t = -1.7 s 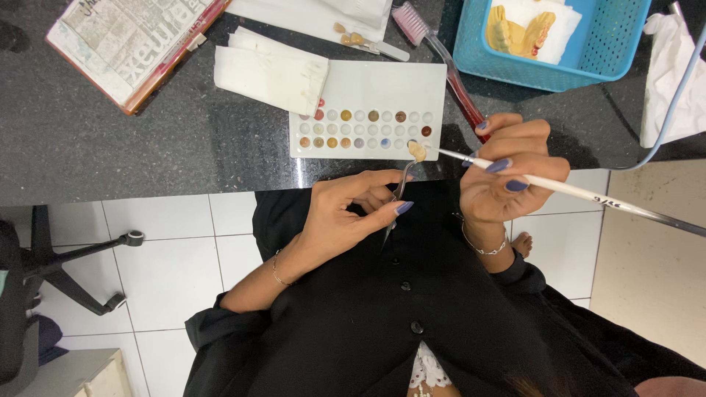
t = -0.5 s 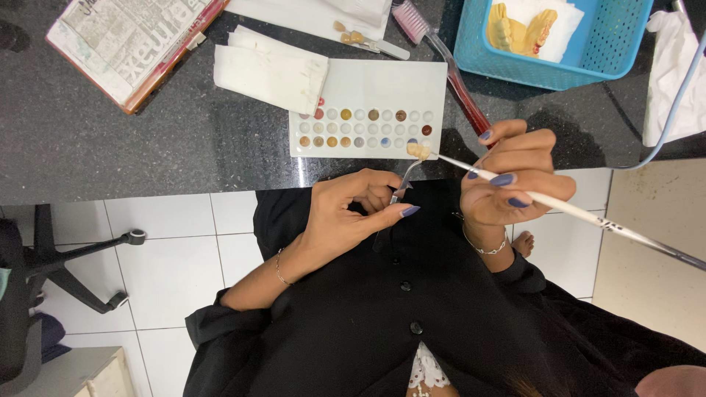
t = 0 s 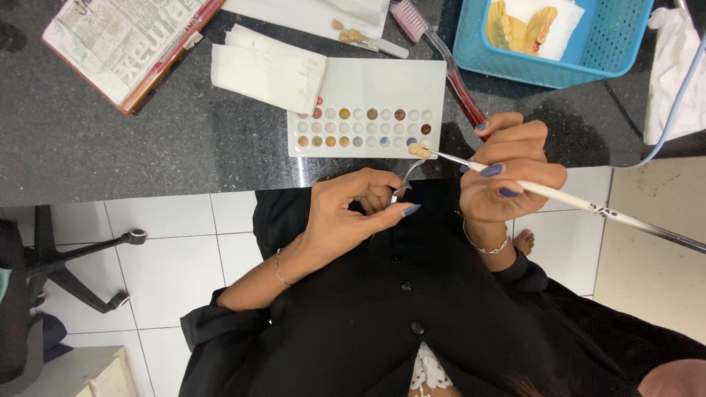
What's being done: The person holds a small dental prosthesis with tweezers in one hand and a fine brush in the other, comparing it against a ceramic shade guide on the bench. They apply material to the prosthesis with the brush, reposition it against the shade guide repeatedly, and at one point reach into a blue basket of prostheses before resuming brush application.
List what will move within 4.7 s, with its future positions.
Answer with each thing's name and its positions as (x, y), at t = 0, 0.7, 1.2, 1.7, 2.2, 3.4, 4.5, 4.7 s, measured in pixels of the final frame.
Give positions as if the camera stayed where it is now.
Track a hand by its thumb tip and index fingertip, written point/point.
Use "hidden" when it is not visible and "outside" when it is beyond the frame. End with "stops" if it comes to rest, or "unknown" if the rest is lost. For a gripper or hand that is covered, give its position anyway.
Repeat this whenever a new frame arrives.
fine white paintbrush with dark end: (568, 198) (562, 194) (555, 198) (553, 196) (560, 204) (558, 204) (552, 207) (551, 205)
right hand: (505, 192)/(506, 164) (498, 185)/(496, 161) (493, 186)/(482, 164) (494, 185)/(484, 162) (493, 188)/(483, 168) (490, 188)/(478, 167) (482, 188)/(468, 170) (485, 191)/(467, 173)

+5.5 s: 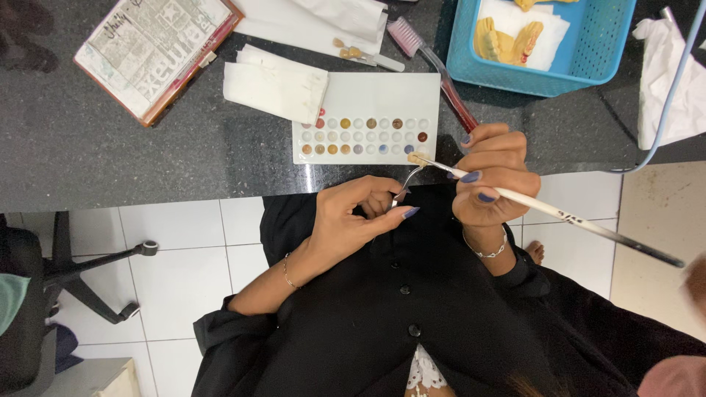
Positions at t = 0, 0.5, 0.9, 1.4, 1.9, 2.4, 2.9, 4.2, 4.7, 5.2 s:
fine white paintbrush with dark end: (548, 210) (553, 216) (541, 177) (565, 180) (516, 150) (515, 151) (529, 180) (551, 170) (547, 177) (512, 172)
small ceramic dental prosthesis: (418, 159) (425, 159) (422, 160) (402, 153) (402, 153) (403, 155) (395, 150) (395, 159) (396, 160) (390, 160)
left hand: (408, 211)/(401, 193) (413, 212)/(406, 192) (407, 209)/(401, 196) (399, 197)/(397, 188) (393, 195)/(398, 182) (392, 194)/(398, 181) (388, 188)/(398, 174) (390, 192)/(393, 180) stops
right hand: (485, 195)/(469, 181) (490, 200)/(483, 179) (520, 175)/(522, 156) (495, 165)/(493, 152) (451, 140)/(453, 136) (449, 140)/(453, 137) (489, 172)/(493, 150) (535, 168)/(539, 151) (534, 178)/(527, 162) (488, 167)/(500, 152)

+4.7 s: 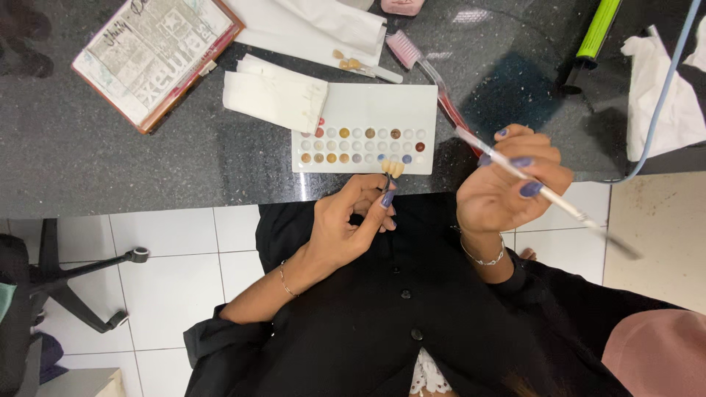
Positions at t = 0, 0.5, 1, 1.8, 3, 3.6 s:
fine white paintbrush with dark end: (541, 187) (506, 182) (539, 205) (495, 203) (482, 182) (487, 188)
curved metal tweezers: (385, 197) (383, 199) (383, 199) (363, 210) (349, 202) (347, 205)
small ceramic dental prosthesis: (393, 169) (387, 168) (386, 168) (369, 148) stops
left hand: (387, 199)/(390, 186) (386, 198)/(387, 187) (385, 199)/(386, 185) (362, 187)/(379, 181) (351, 174)/(376, 176) (351, 176)/(376, 180)
right hand: (528, 188)/(521, 172) (483, 176)/(495, 162) (486, 204)/(482, 184) (460, 196)/(453, 184) (432, 167)/(430, 158) (435, 176)/(433, 163)

